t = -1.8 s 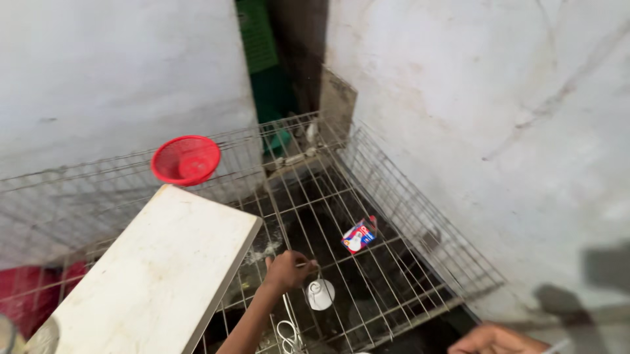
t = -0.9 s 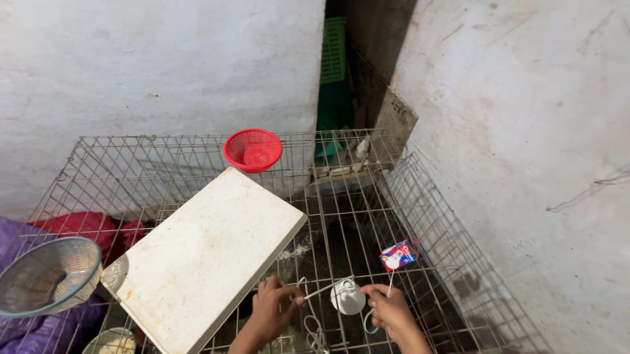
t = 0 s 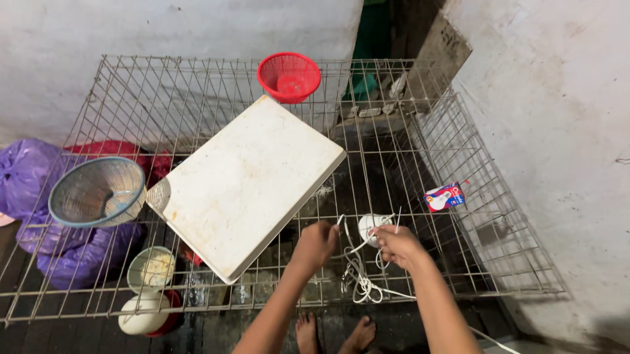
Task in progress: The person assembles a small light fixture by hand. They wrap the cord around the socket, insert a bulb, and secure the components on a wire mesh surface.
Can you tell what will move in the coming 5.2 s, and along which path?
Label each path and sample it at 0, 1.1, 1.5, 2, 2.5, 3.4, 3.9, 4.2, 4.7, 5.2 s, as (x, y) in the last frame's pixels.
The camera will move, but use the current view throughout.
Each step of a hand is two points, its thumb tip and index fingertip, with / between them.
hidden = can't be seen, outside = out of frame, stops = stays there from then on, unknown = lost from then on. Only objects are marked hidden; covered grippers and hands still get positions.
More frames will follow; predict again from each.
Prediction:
thin white zip tie: (392, 236) (398, 253) (395, 250) (385, 257) (402, 254) (397, 250) (418, 246) (406, 284) (382, 257) (389, 282)
left hand: (338, 229)/(330, 236) (359, 230)/(356, 231) (373, 233)/(370, 231) (380, 240)/(374, 245) (377, 242)/(368, 245) (379, 241)/(374, 250) (382, 241)/(381, 251) (380, 238)/(378, 248) (381, 234)/(379, 244) (375, 237)/(374, 247)
right hand: (377, 231)/(370, 233) (378, 251)/(375, 256) (379, 243)/(374, 246) (377, 250)/(374, 251) (410, 244)/(398, 243) (396, 239)/(395, 236) (397, 240)/(394, 237) (424, 244)/(418, 245) (377, 266)/(376, 265) (383, 263)/(381, 263)

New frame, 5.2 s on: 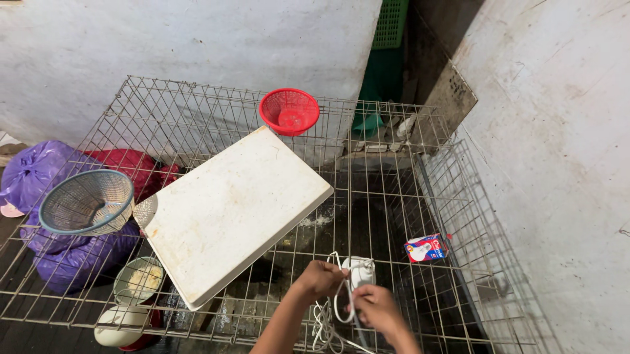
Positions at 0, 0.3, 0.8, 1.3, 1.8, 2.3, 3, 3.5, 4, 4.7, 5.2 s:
white electrical cord: (327, 320) (326, 320) (327, 318) (325, 319) (326, 319) (330, 315) (318, 302) (335, 263) (336, 311) (328, 317) (327, 318)
thin white zip tie: (357, 320) (370, 319) (372, 293) (423, 312) (407, 307) (360, 278) (403, 302) (368, 296) (357, 284) (351, 279) (346, 276)
right hand: (354, 298)/(352, 298) (361, 296)/(359, 296) (369, 293)/(367, 293) (382, 289)/(382, 290) (363, 279)/(361, 278) (360, 276)/(357, 276) (359, 280)/(357, 277) (368, 300)/(372, 303) (361, 290)/(358, 277) (351, 280)/(348, 278) (350, 281)/(347, 278)

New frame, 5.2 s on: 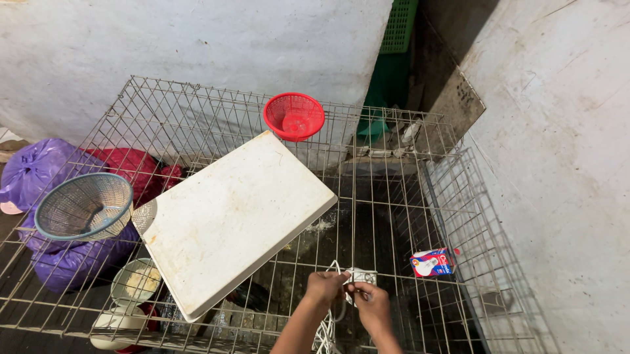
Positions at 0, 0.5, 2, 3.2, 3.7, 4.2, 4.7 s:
thin white zip tie: (348, 285) hidden (360, 274) (330, 273) (332, 285) (329, 280) (331, 274)
left hand: (349, 273)/(350, 280) (340, 275)/(332, 283) (339, 279)/(333, 282) (328, 283)/(328, 280) (321, 284)/(322, 281) stops
right hand: (351, 290)/(349, 287) (352, 284)/(352, 289) (359, 278)/(358, 274) (333, 277)/(330, 277) (333, 282)/(330, 282) stops

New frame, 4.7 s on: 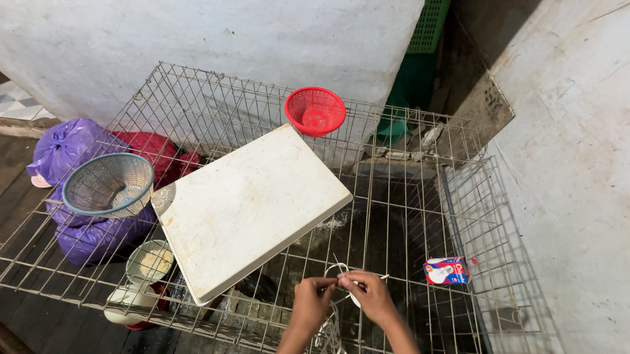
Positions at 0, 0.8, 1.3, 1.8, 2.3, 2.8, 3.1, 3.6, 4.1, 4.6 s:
white electrical cord: (330, 329) (330, 327) (330, 323) (337, 313) (335, 312) (329, 313) (328, 311) (329, 310) (347, 308) (335, 267)
thin white zip tie: (341, 273) (344, 271) (348, 267) (349, 265) (349, 265) (350, 264) (347, 263) (350, 265) (362, 262) (361, 262)
left hand: (333, 285)/(333, 280) (333, 288)/(331, 285) (338, 274)/(346, 284) (338, 251)/(362, 273) (345, 248)/(375, 279) (352, 281)/(345, 283) (344, 281)/(337, 283) (345, 276)/(338, 277) (340, 279)/(346, 271) (346, 299)/(350, 300)
right hand: (342, 281)/(339, 282) (343, 280)/(340, 282) (348, 277)/(346, 280) (350, 274)/(346, 282) (351, 275)/(353, 289) (351, 280)/(351, 290) (349, 280)/(348, 287) (353, 274)/(348, 283) (359, 270)/(349, 277) (359, 269)/(348, 276)

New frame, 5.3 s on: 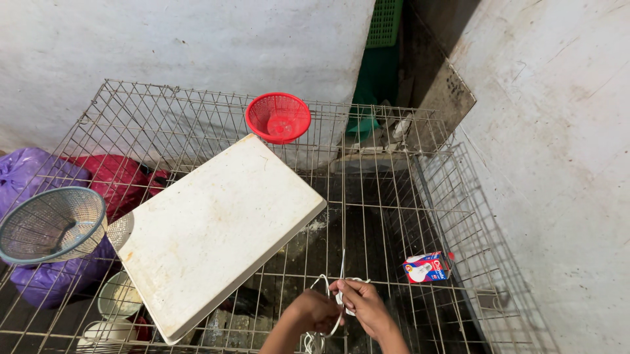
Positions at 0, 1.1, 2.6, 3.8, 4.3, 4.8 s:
thin white zip tie: (343, 274) (342, 287) (324, 286) (322, 293) (323, 287) (321, 286)
left hand: (341, 307)/(340, 317) (327, 308)/(327, 308) (312, 302)/(319, 302) (312, 297)/(315, 292) (310, 288)/(313, 283) (313, 283)/(316, 279)
right hand: (340, 283)/(331, 291) (339, 298)/(339, 294) (330, 294)/(326, 294) (334, 292)/(333, 300) (335, 288)/(333, 294) (332, 287)/(331, 288)

